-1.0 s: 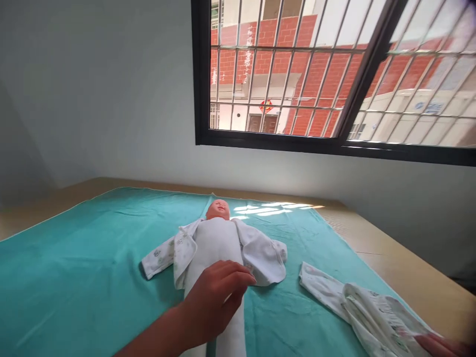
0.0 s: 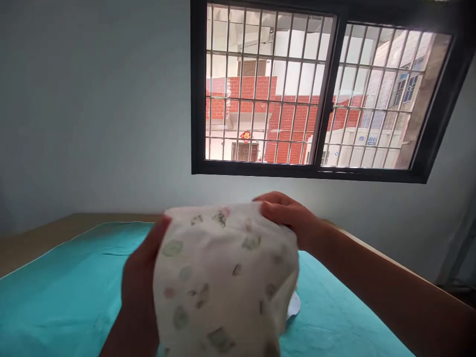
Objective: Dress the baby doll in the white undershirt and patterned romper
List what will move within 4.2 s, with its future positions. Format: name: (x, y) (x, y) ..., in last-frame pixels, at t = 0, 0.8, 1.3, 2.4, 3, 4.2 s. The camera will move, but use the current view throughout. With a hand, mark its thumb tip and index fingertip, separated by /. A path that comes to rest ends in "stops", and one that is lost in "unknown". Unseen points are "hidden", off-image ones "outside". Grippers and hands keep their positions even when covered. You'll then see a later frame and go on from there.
white patterned baby pants: (227, 278) (235, 294) (241, 273) (230, 309) (257, 296) (250, 288)
right hand: (256, 216)/(269, 232) (217, 241)/(226, 252) (247, 234)/(252, 250) (243, 306)/(236, 301) (276, 232)/(248, 245) (288, 247)/(253, 249)

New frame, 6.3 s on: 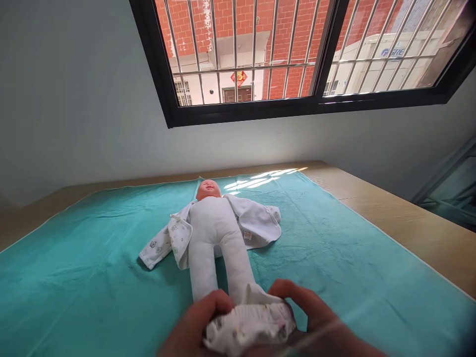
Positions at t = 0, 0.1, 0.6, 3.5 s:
white patterned baby pants: (250, 322) (246, 309) (227, 299) (220, 314)
right hand: (276, 335)/(275, 316) (279, 328)/(274, 310) (283, 284)/(283, 278) (211, 310)/(203, 303)

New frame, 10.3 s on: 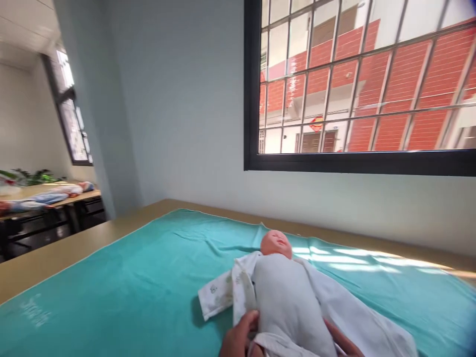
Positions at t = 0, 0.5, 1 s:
baby doll: (274, 255) (284, 291) (285, 296)

